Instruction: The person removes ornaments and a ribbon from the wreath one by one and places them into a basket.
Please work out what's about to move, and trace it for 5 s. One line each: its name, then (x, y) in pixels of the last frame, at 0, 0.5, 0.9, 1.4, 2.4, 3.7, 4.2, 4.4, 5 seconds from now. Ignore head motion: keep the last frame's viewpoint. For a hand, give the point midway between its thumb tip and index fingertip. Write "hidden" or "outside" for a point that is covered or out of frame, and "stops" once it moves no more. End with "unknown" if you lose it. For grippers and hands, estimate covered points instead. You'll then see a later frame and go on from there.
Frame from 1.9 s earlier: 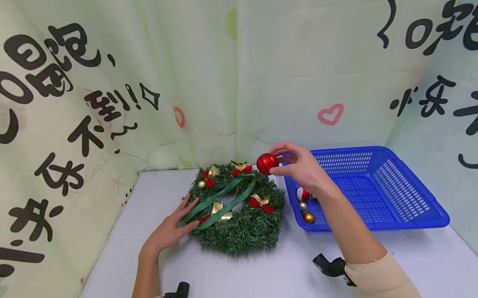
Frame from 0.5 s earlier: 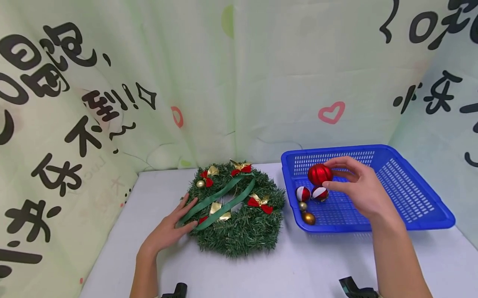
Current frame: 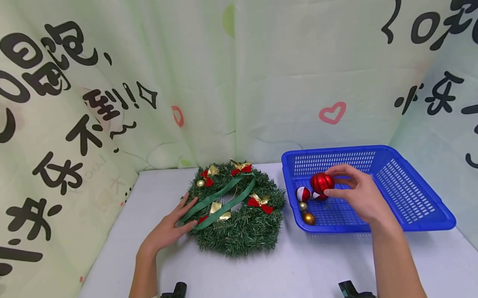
large red ribbed ball ornament: (322, 183) (321, 191) (321, 198) (320, 205) (319, 208) (326, 215) stops
right hand: (329, 180) (325, 189) (324, 198) (325, 204) (323, 205) (327, 203) (327, 202) (326, 199) (321, 177)

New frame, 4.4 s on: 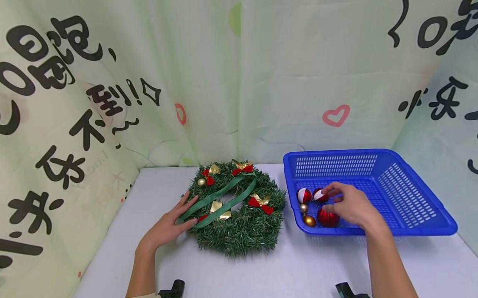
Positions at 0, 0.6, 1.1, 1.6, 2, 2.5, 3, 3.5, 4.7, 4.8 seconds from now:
right hand: (327, 201) (323, 179) (314, 172) (285, 167) (263, 164) (238, 162) (218, 164) (205, 170) (207, 181) (207, 181)

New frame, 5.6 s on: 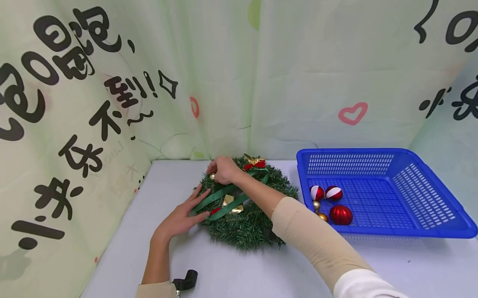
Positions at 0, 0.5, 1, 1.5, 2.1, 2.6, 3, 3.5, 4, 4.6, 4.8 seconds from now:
small pale gold ball ornament: (213, 176) (213, 177) (213, 176) (213, 176) (215, 174) (216, 173) (219, 172) (224, 172) (231, 170) (241, 170) (247, 169)
right hand: (219, 176) (219, 176) (218, 176) (218, 175) (219, 174) (221, 173) (225, 173) (229, 172) (235, 171) (244, 172) (250, 170)

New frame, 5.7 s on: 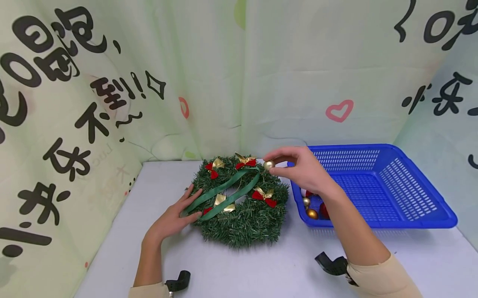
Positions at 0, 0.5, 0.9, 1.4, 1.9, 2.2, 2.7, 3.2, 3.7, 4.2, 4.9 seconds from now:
small pale gold ball ornament: (269, 166) (288, 169) (305, 172) (317, 173) (324, 177) (326, 178) (326, 180) (321, 187) (318, 194) (316, 207) (316, 207)
right hand: (272, 166) (292, 168) (307, 170) (320, 172) (327, 175) (329, 176) (329, 178) (324, 185) (320, 193) stops

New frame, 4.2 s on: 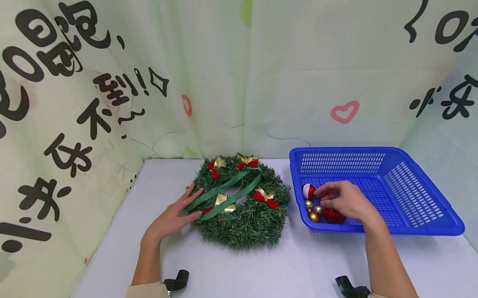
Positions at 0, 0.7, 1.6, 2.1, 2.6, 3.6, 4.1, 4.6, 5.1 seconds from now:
right hand: (323, 199) (321, 198) (317, 183) (313, 177) (295, 176) (261, 157) (258, 163) (259, 167) (260, 169)

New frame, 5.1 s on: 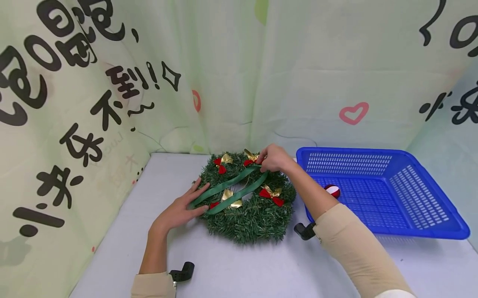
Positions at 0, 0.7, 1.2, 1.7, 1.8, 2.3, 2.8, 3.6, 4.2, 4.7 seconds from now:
green ribbon: (233, 185) (233, 185) (233, 185) (234, 184) (235, 184) (238, 181) (243, 179) (262, 172) (286, 171) (300, 167)
right hand: (266, 167) (264, 166) (264, 164) (265, 162) (265, 162) (270, 159) (278, 154) (300, 146) (321, 138) (341, 131)

